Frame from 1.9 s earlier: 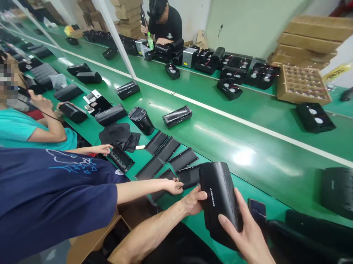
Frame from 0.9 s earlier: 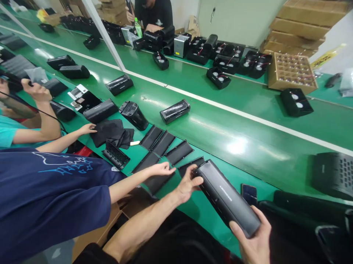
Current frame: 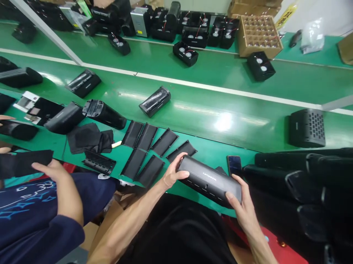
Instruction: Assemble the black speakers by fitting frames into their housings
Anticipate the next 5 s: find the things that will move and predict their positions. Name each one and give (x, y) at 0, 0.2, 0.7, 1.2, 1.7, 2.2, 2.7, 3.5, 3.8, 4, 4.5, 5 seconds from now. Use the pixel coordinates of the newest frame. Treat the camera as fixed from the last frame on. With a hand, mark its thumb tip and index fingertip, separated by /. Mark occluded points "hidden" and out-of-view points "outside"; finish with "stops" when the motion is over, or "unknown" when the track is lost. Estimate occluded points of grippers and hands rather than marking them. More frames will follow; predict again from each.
black speaker body: (210, 180) (211, 184) (211, 185) (222, 181) (200, 184) (208, 193) (205, 191) (207, 187) (205, 176) (215, 142) (243, 113) (243, 113)
black curved grille frame: (206, 193) (207, 196) (207, 198) (216, 196) (194, 195) (204, 205) (203, 203) (207, 186) (205, 174) (219, 140) (247, 113) (247, 113)
black curved grille frame: (181, 150) (181, 150) (181, 150) (181, 150) (181, 150) (181, 150) (181, 150) (181, 150) (181, 150) (181, 150) (184, 158) (196, 168)
left hand: (187, 175)/(187, 154) (193, 177)/(189, 157) (194, 171)/(191, 158) (189, 167)/(200, 173) (191, 191)/(190, 163) (181, 196)/(181, 170) (184, 183)/(181, 170) (187, 172)/(186, 171) (186, 164)/(185, 158) (181, 146)/(179, 143) (184, 147)/(182, 151) (186, 157)/(182, 165)

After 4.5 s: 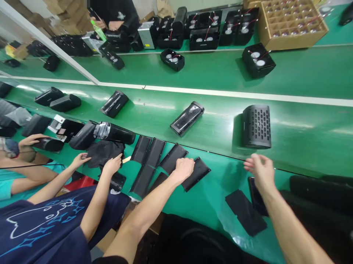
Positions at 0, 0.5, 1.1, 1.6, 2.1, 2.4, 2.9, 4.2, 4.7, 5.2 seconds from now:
black curved grille frame: (196, 174) (210, 191) (211, 213) (212, 214) (212, 211) (212, 210) (210, 209) hidden hidden (184, 202)
left hand: (194, 164)/(193, 167) (196, 178)/(193, 186) (191, 189)/(192, 192) (189, 195)/(189, 194) (190, 195)/(190, 193) (190, 193)/(190, 192) (189, 192)/(190, 190) unknown
right hand: (249, 154)/(251, 156) (231, 202)/(223, 194) (242, 219)/(233, 208) (238, 220)/(235, 215) (235, 215)/(234, 212) (236, 215)/(233, 211) (235, 212)/(230, 203) unknown

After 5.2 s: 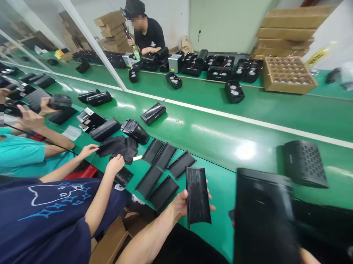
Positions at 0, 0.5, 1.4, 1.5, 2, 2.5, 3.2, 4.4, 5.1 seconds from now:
black speaker body: hidden (223, 224) (211, 206) (212, 200) (229, 229) (232, 239) (231, 221) (239, 250) (230, 233)
black curved grille frame: (198, 195) (199, 228) (194, 212) (196, 210) (221, 242) (226, 253) (231, 237) outside (228, 246)
left hand: (188, 193)/(207, 189) (215, 214)/(224, 190) (209, 198)/(213, 183) (208, 195)/(209, 181) (204, 209)/(205, 179) (203, 224)/(202, 198) (199, 205)/(198, 189) (199, 237)/(199, 204) (201, 207)/(200, 199)

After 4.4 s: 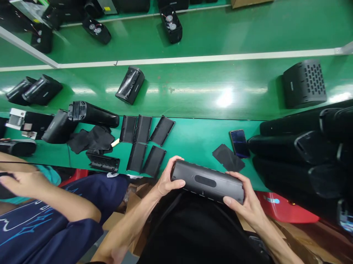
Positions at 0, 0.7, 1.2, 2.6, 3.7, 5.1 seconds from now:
black speaker body: (207, 183) (206, 171) (206, 173) (221, 80) (248, 75) (248, 75)
black curved grille frame: (205, 196) (204, 181) (205, 173) (225, 77) (253, 72) (253, 72)
black curved grille frame: (162, 131) (162, 131) (162, 131) (164, 133) (202, 162) (203, 163)
left hand: (185, 184)/(182, 160) (185, 161)/(185, 155) unknown
right hand: (224, 194)/(230, 173) (224, 174)/(223, 164) (224, 169)/(223, 164) (228, 92)/(224, 101) (220, 155)/(215, 154) (220, 157)/(215, 153)

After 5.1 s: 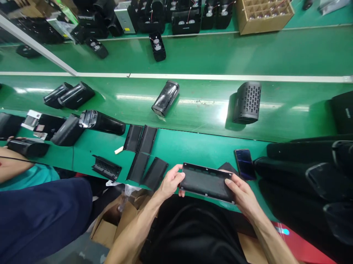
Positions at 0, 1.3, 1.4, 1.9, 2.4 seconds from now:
right hand: (225, 178)/(219, 172) (222, 184)/(220, 170) stops

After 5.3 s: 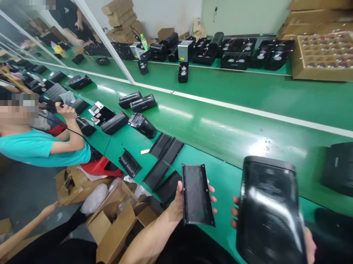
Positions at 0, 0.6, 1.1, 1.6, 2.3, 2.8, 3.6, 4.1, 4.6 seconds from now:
black speaker body: (269, 211) (230, 232) (218, 224) (218, 209) (232, 245) (227, 242) (229, 225) (231, 216) (234, 234)
black curved grille frame: (197, 194) (214, 216) (211, 215) (209, 203) (219, 255) (214, 253) (215, 234) (219, 226) (215, 239)
left hand: (179, 183)/(208, 183) (216, 209)/(235, 196) (213, 204)/(231, 193) (213, 189)/(218, 184) (202, 220)/(206, 190) (199, 223)/(201, 195) (197, 207)/(196, 186) (194, 196)/(201, 190) (209, 223)/(210, 191)
right hand: (269, 224)/(248, 196) (231, 212)/(250, 184) (226, 211)/(245, 184) (232, 217)/(249, 190) outside/(253, 247) outside/(249, 246) (247, 252)/(251, 219) (256, 261)/(261, 215) outside/(236, 218)

